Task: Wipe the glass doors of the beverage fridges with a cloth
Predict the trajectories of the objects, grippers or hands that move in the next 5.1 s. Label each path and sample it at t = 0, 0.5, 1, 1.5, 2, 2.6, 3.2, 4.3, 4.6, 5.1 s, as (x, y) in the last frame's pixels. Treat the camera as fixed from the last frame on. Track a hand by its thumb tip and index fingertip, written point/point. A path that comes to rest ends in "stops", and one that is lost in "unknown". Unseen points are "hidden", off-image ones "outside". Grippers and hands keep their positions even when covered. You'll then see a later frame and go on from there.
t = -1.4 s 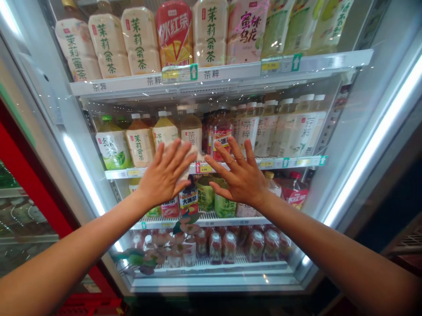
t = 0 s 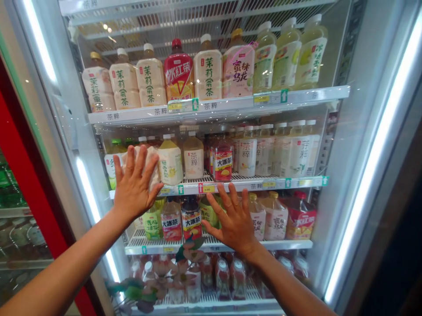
white cleaning cloth: (137, 167) (156, 199) (175, 217) (180, 238) (180, 235) (167, 235) (177, 230) (153, 224) (115, 178) (111, 179)
left hand: (163, 186)/(157, 159) (174, 215)/(176, 192) (182, 228)/(190, 210) (183, 249)/(196, 235) (183, 242)/(194, 226) (174, 246)/(187, 233) (180, 242)/(193, 227) (164, 234)/(171, 218) (140, 197)/(138, 175) (133, 200)/(130, 177)

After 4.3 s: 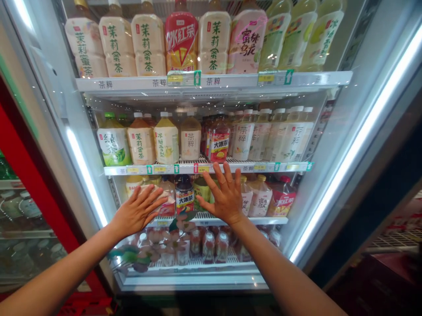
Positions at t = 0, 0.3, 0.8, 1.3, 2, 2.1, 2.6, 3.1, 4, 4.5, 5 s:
white cleaning cloth: (149, 198) (110, 151) (106, 153) (133, 168) (160, 149) (173, 180) (170, 169) (144, 150) (111, 141) (160, 179) (236, 164)
left hand: (159, 209)/(166, 193) (136, 173)/(134, 149) (129, 175)/(126, 152) (148, 186)/(152, 167) (180, 172)/(187, 147) (181, 196)/(191, 177) (182, 188)/(190, 166) (162, 172)/(165, 147) (135, 166)/(134, 141) (165, 198)/(177, 182) (245, 177)/(252, 161)

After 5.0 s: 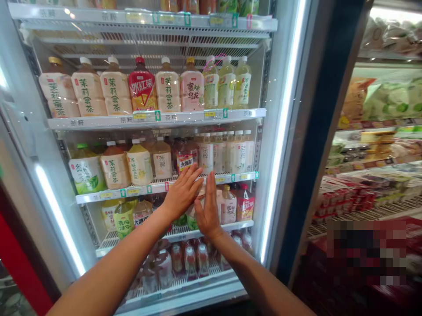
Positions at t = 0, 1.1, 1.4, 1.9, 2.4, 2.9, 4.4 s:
white cleaning cloth: (195, 183) (147, 161) (139, 108) (119, 125) (136, 141) (174, 124) (190, 202)
left hand: (203, 193)/(206, 179) (109, 170)/(100, 148) (103, 173)/(93, 154) (101, 176)/(82, 155) (107, 183)/(90, 161) (143, 187)/(138, 167) (159, 209)/(157, 193)
right hand: (197, 201)/(209, 177) (134, 195)/(123, 162) (125, 149)/(127, 107) (106, 170)/(99, 130) (126, 179)/(116, 145) (151, 160)/(156, 122) (170, 213)/(182, 195)

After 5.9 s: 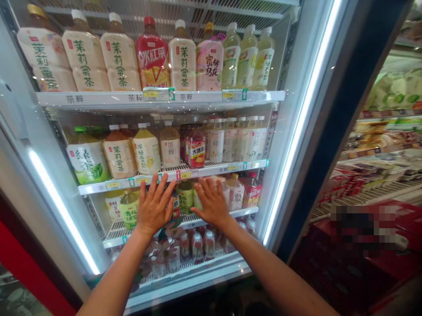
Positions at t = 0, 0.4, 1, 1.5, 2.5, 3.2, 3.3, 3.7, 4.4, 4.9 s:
white cleaning cloth: (210, 190) (208, 186) (201, 184) (202, 194) (200, 195) (201, 167) (200, 179) (200, 166) (202, 198) (211, 203)
right hand: (192, 206)/(200, 184) (187, 203)/(199, 177) (175, 200)/(188, 173) (182, 203)/(189, 181) (180, 206)/(188, 185) (177, 185)/(190, 161) (179, 193)/(190, 171) (176, 183)/(189, 159) (184, 206)/(193, 186) (195, 209)/(206, 192)

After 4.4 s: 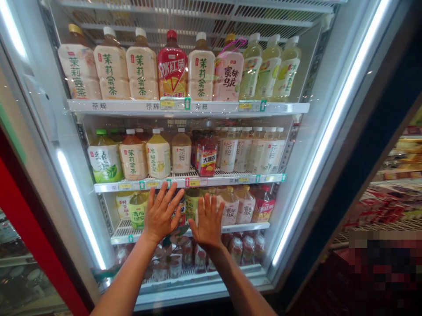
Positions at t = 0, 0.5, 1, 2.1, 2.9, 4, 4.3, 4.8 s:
white cleaning cloth: (210, 209) (219, 215) (210, 212) (194, 209) (185, 181) (170, 219) (186, 178) (195, 178)
right hand: (190, 214)/(201, 197) (201, 219)/(213, 203) (192, 216)/(202, 200) (189, 214)/(187, 208) (165, 211)/(165, 185) (160, 242)/(153, 217) (164, 207)/(167, 178) (170, 203)/(177, 175)

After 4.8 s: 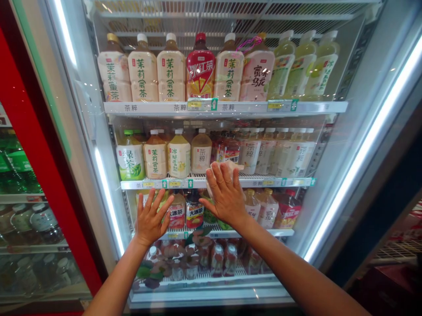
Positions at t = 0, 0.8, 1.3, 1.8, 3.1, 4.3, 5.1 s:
white cleaning cloth: (224, 177) (243, 195) (256, 194) (248, 201) (235, 202) (203, 205) (238, 207)
left hand: (168, 211)/(173, 198) (200, 217)/(209, 203) (209, 208)/(218, 194) (209, 209)/(218, 194) (196, 213)/(203, 197) (170, 208)/(173, 193) (207, 209)/(216, 194)
right hand: (197, 202)/(206, 173) (219, 212)/(228, 188) (229, 208)/(245, 187) (222, 212)/(238, 191) (208, 211)/(224, 190) (184, 214)/(191, 194) (216, 212)/(229, 193)

